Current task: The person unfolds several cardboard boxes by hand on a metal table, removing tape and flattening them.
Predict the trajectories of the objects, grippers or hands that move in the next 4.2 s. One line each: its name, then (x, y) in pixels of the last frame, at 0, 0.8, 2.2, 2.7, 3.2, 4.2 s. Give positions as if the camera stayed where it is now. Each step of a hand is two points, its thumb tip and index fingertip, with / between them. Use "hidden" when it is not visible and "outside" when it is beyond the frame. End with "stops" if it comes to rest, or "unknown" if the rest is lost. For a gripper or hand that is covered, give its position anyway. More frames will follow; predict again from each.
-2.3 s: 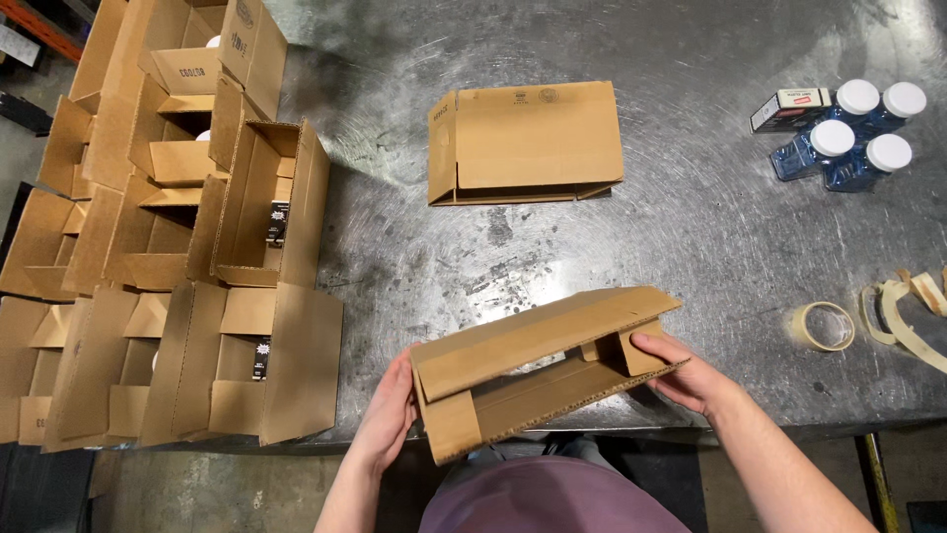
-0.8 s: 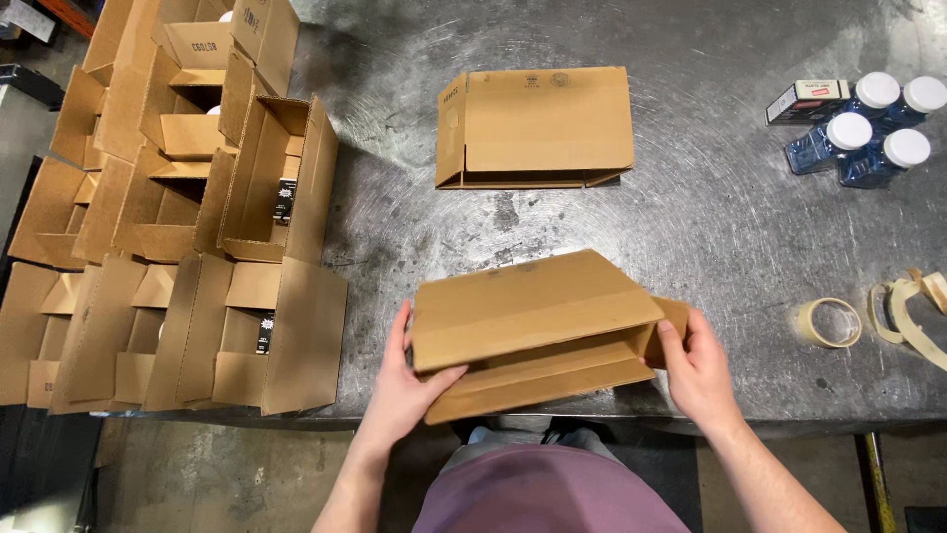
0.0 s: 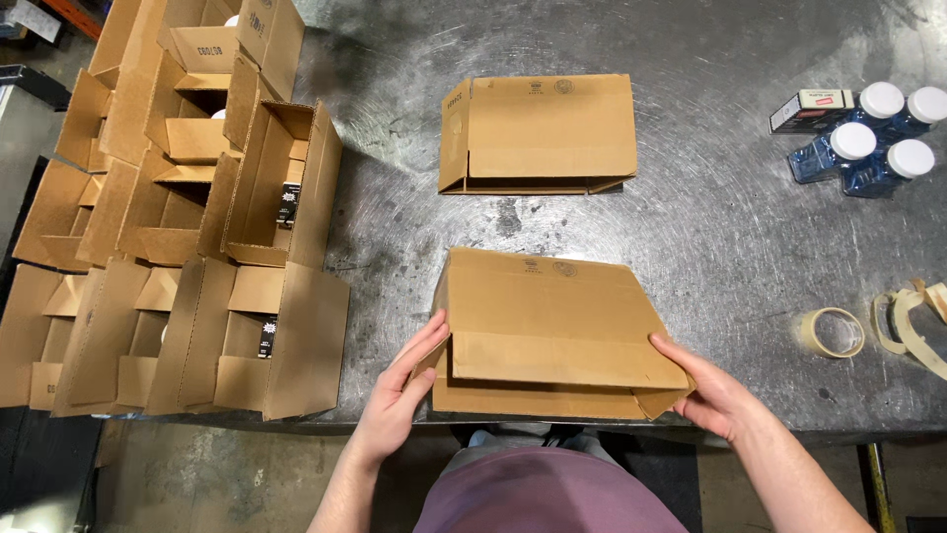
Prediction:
long brown cardboard box marked 324494: (550, 332) (544, 345) (543, 146) stops
left hand: (431, 371)/(446, 329) (425, 361)/(378, 332) (477, 154)/(463, 129) (501, 178)/(491, 157) (499, 183)/(487, 160) (509, 243)/(489, 199)
right hand: (658, 339)/(637, 344) (674, 364)/(657, 348) (599, 145)/(626, 117) (563, 176)/(588, 150) (552, 186)/(575, 161) (552, 168)/(576, 157)

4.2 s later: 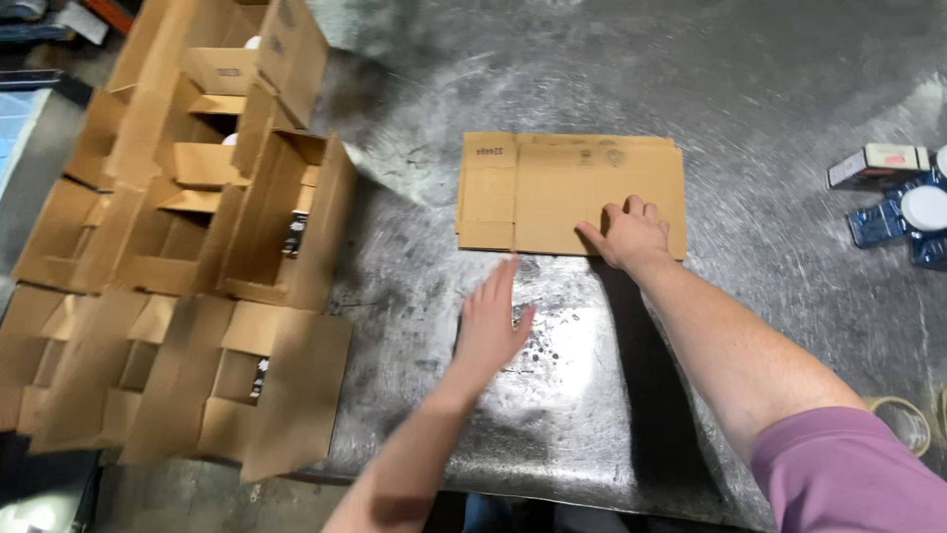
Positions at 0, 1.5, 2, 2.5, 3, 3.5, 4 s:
wide tan cardboard box: (252, 382) (325, 375) (455, 396) (532, 386) (521, 394) (520, 405) (506, 402)
small black product carton: (260, 378) (284, 381) (411, 385) (501, 385) (500, 384) (500, 384) (491, 373)
left hand: (526, 310)/(507, 260) (269, 467)/(268, 447) (396, 528)/(394, 527) outside/(499, 485) (484, 502)/(470, 423) (493, 531)/(475, 445) outside/(475, 487)
right hand: (579, 225)/(607, 212) (332, 401)/(339, 405) (512, 403)/(499, 400) (610, 403)/(603, 388) (605, 420)/(614, 382) (552, 418)/(558, 391) (504, 411)/(499, 348)

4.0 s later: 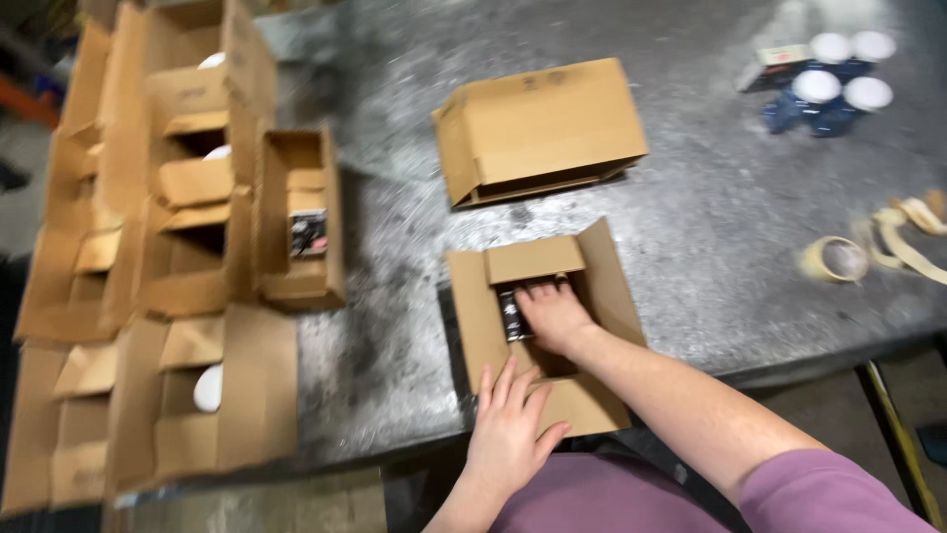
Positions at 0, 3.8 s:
small black product carton: (518, 312) (886, 88)
right hand: (539, 342)/(519, 287) (933, 69)/outside

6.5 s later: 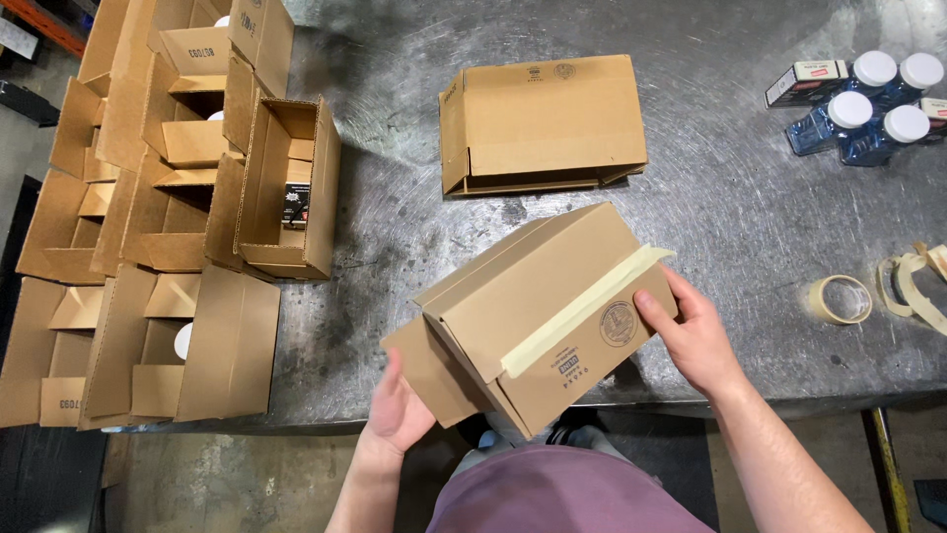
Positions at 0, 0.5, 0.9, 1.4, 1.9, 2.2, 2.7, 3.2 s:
wide tan cardboard box: (533, 318) (519, 331) (498, 368) (499, 354) (499, 354) (498, 354) (504, 360) (494, 363)
strip of masking tape: (583, 311) (579, 326) (561, 368) (593, 356) (589, 353) (587, 357) (568, 364) (564, 374)
left hand: (414, 350)/(446, 333) (380, 359)/(439, 343) (414, 393)/(445, 381) (452, 397)/(456, 365) (445, 397)/(451, 363) (443, 395)/(452, 362) (430, 379)/(458, 366) (423, 380)/(452, 372)
right hand: (637, 298)/(627, 271) (631, 298)/(632, 268) (604, 298)/(600, 281) (621, 270)/(613, 266) (636, 271)/(625, 264) (619, 277)/(614, 260) (622, 282)/(613, 280) (611, 310)/(600, 296)

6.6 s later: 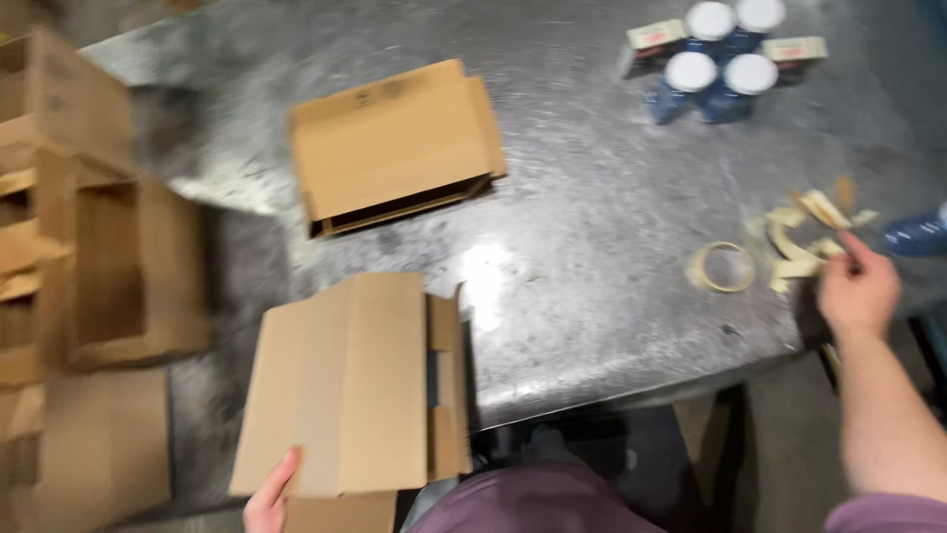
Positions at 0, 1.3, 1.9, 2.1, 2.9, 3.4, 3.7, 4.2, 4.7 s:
wide tan cardboard box: (355, 392) (381, 377) (392, 379) (395, 357) (359, 358) (386, 332) (387, 294) (402, 105) (412, 134)
strip of masking tape: (802, 255) (744, 275) stops
left hand: (295, 476)/(318, 474) (313, 448)/(326, 416) (332, 457)/(347, 424) (338, 452)/(354, 445) (269, 417)/(266, 376) (264, 400)/(271, 375) (258, 356)/(259, 325) (273, 336)/(229, 316) (280, 410)/(246, 394)
right hand: (840, 254)/(837, 232) (464, 354)/(429, 352) (507, 280)/(409, 312) (438, 305)/(430, 289) (367, 388)/(382, 376) (495, 346)/(499, 332) (488, 314)/(496, 287) (463, 133)/(471, 124) (419, 172)/(423, 136)

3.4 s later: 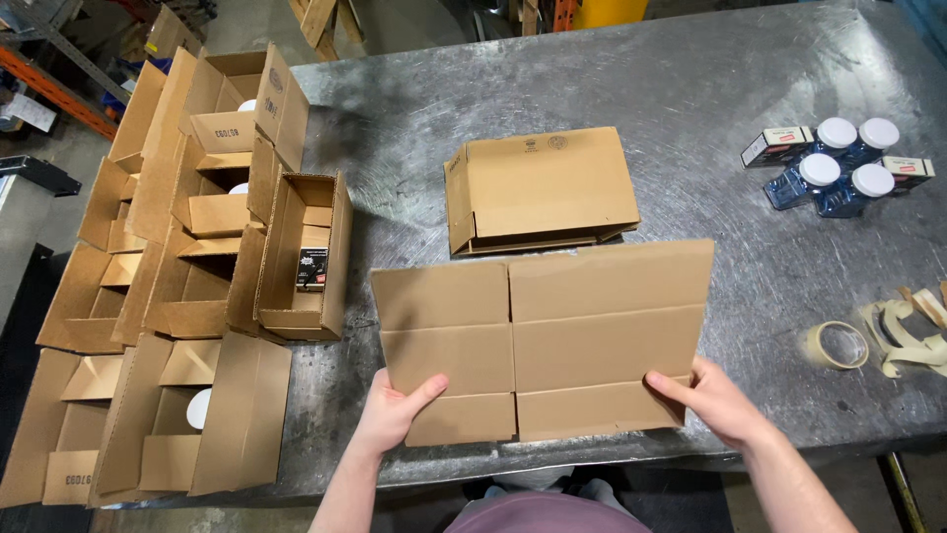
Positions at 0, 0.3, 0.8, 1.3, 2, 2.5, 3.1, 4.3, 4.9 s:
wide tan cardboard box: (540, 343) (549, 308) (563, 155) (560, 180) stops
narrow brown cardboard box: (303, 255) (303, 255) (303, 255) (303, 255) (303, 255) (303, 255) (317, 248) (504, 347) (512, 344)
small black product carton: (311, 269) (311, 269) (311, 269) (311, 269) (311, 269) (311, 269) (311, 269) (504, 334) (506, 329)
left hand: (446, 379)/(442, 361) (455, 336)/(444, 313) (459, 323)/(409, 302) (431, 398)/(389, 380) (437, 426)/(405, 407) (422, 420)/(395, 398) (383, 436)/(360, 410) (483, 391)/(492, 371) (496, 394)/(506, 380)
right hand: (655, 371)/(650, 362) (656, 340)/(654, 319) (632, 184)/(634, 178) (575, 211)/(580, 183) (547, 228)/(562, 205) (546, 234)/(566, 209) (312, 287)/(354, 275) (562, 322)/(558, 312) (460, 339)/(526, 329)

